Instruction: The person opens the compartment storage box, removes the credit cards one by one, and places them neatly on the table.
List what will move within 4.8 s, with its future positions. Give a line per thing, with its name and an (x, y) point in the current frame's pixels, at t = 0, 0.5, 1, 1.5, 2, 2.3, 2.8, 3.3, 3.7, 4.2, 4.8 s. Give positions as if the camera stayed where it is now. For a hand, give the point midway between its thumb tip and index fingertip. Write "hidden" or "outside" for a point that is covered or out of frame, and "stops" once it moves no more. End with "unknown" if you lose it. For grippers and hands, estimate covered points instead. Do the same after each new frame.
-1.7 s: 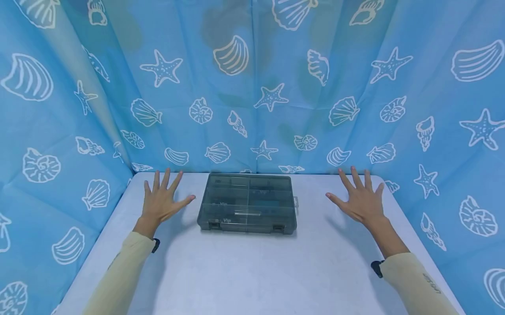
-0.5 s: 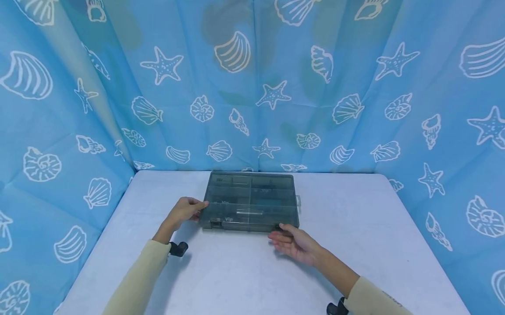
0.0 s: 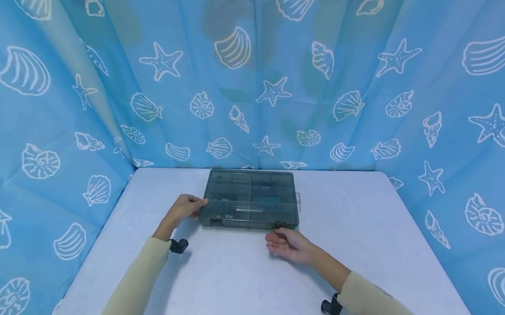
translucent gray compartment storage box: (249, 199) (250, 200) (250, 201) (251, 200) (250, 199) (251, 198) (251, 192) (251, 186) stops
left hand: (211, 200) (210, 200) (210, 201) (210, 200) (211, 199) (211, 197) (205, 154) (210, 140) (209, 144) (205, 182) (209, 198)
right hand: (272, 230) (219, 221) (217, 225) (247, 221) (296, 206) (298, 200) (305, 153) (302, 136) (299, 141) (276, 173) (279, 170)

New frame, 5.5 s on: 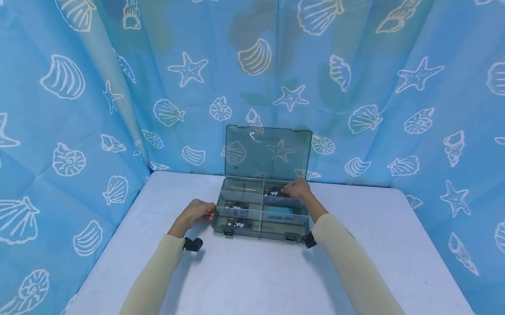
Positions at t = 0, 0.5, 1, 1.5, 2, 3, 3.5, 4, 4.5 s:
black VIP card: (276, 192) (300, 182) (323, 198) (320, 203) stops
right hand: (287, 188) (313, 178) (335, 193) (330, 199) (328, 194) (289, 204) (288, 205) (291, 199) (294, 196)

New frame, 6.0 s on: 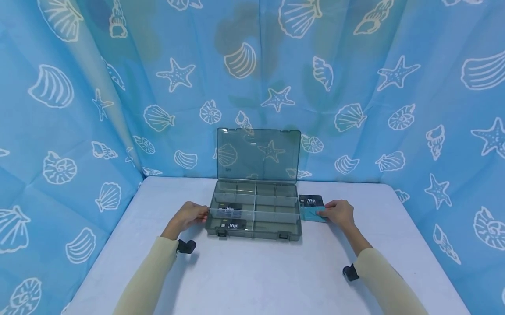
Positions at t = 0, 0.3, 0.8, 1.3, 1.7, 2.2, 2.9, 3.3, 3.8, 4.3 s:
black VIP card: (229, 209) (229, 209) (229, 209) (229, 209) (229, 209) (229, 209) (229, 209) (227, 209) (224, 205) (233, 196)
right hand: (323, 208) (322, 208) (323, 209) (323, 209) (327, 196) (265, 189) (234, 195) (238, 193) (236, 199) (248, 191)

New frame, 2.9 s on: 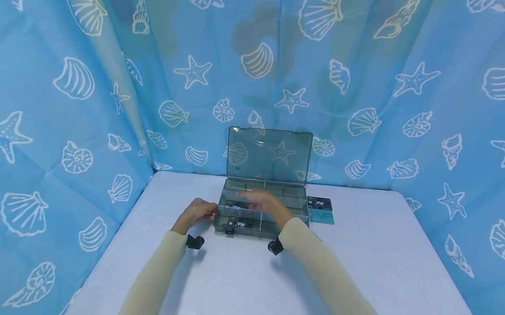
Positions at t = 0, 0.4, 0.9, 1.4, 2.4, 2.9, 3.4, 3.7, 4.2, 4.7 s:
black VIP card: (237, 207) (235, 207) (233, 203) (242, 195) (318, 211) (327, 223) (324, 231) stops
right hand: (243, 194) (247, 192) (245, 198) (258, 190) (333, 208) (341, 221) (337, 227) stops

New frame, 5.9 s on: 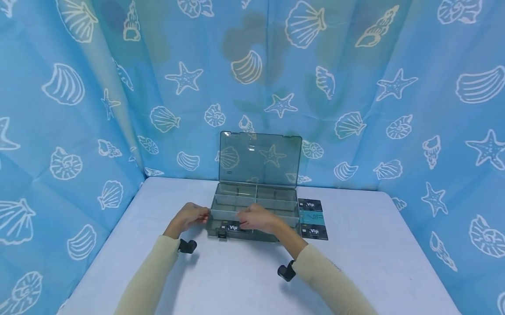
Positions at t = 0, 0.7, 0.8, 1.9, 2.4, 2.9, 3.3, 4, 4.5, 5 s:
black VIP card: (232, 227) (233, 227) (231, 227) (221, 222) (221, 218) (252, 211) (280, 215) (314, 235) (317, 247) (316, 248)
right hand: (243, 212) (238, 213) (238, 212) (232, 215) (236, 211) (268, 207) (295, 211) (328, 231) (331, 244) (329, 246)

